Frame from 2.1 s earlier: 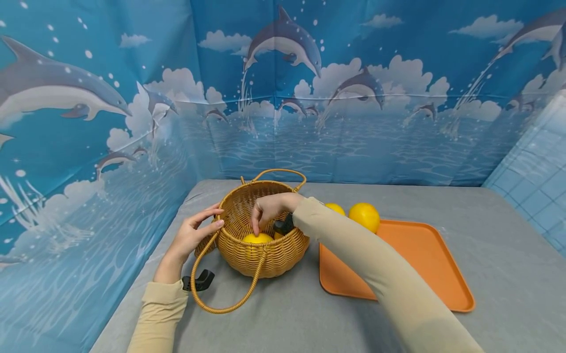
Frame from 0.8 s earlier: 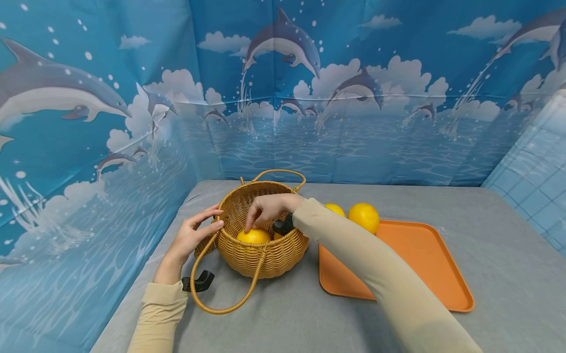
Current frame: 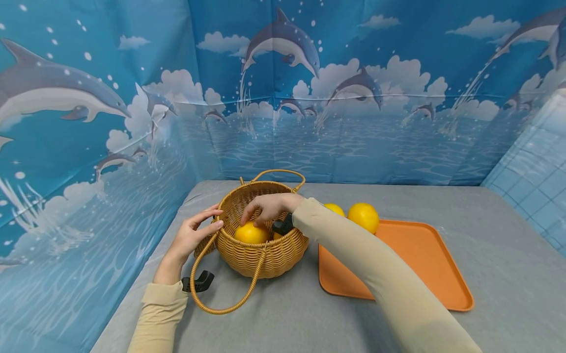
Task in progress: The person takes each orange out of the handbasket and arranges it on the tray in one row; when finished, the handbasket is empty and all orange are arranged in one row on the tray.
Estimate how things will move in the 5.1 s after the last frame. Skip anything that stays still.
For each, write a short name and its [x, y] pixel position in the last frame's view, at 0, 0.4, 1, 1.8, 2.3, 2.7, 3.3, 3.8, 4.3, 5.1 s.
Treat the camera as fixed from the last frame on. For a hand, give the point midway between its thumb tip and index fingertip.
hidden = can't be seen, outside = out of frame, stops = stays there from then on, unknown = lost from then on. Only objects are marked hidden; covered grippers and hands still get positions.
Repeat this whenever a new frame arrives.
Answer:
orange: [251, 234] [251, 233] [253, 232] [255, 229] [255, 229] [256, 229] [257, 227] [244, 209] [274, 191] [373, 198]
right hand: [256, 225] [257, 227] [258, 226] [262, 225] [263, 227] [261, 227] [262, 224] [253, 204] [287, 185] [390, 195]

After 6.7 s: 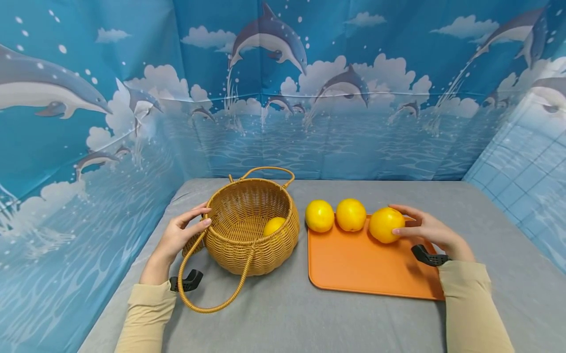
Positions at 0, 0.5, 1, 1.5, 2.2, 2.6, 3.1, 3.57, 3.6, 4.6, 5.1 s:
right hand: [400, 218] [403, 218] [398, 213] [395, 215] [396, 214] [397, 212] [397, 203] [382, 193] [380, 192] [283, 167] [247, 187]

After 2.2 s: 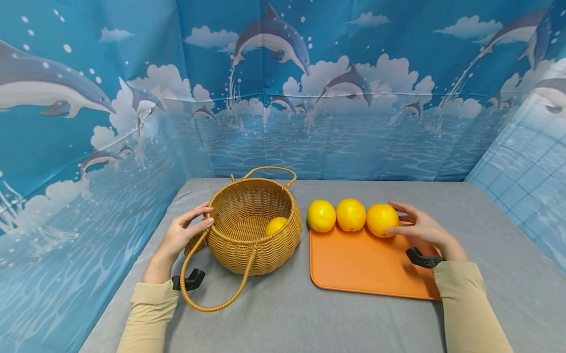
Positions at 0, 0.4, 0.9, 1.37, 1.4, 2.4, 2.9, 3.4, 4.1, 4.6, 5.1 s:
right hand: [398, 215] [399, 212] [399, 203] [384, 193] [382, 192] [285, 167] [250, 186] [253, 211] [266, 223] stops

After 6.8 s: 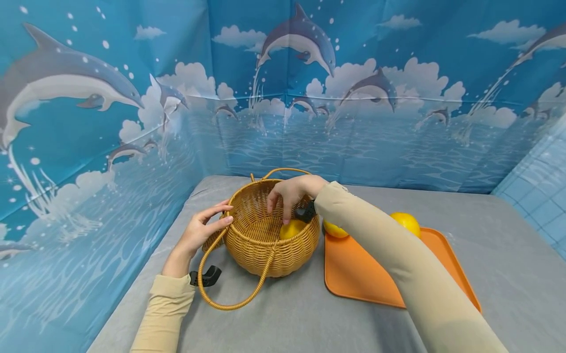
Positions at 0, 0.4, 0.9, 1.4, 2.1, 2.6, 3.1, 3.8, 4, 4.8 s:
orange: [293, 230] [292, 230] [292, 231] [291, 231] [289, 233] [289, 234] [286, 236] [281, 238] [276, 237] [272, 236]
right hand: [285, 219] [290, 222] [289, 220] [284, 219] [280, 225] [281, 228] [282, 230] [278, 231] [277, 232] [273, 228]

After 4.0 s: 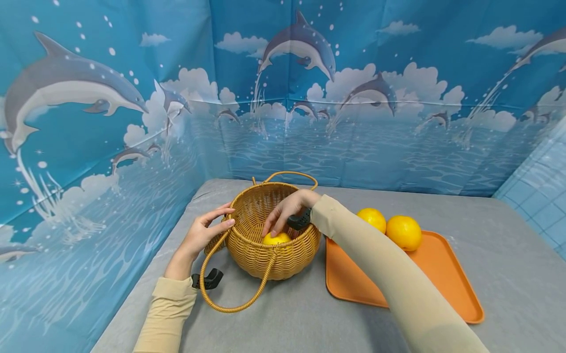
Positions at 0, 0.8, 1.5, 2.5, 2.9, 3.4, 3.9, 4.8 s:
orange: [277, 239] [273, 238] [272, 233] [265, 225] [267, 203] [314, 179] [387, 185] [453, 221]
right hand: [278, 235] [275, 230] [273, 227] [271, 219] [276, 195] [330, 175] [406, 180] [468, 221]

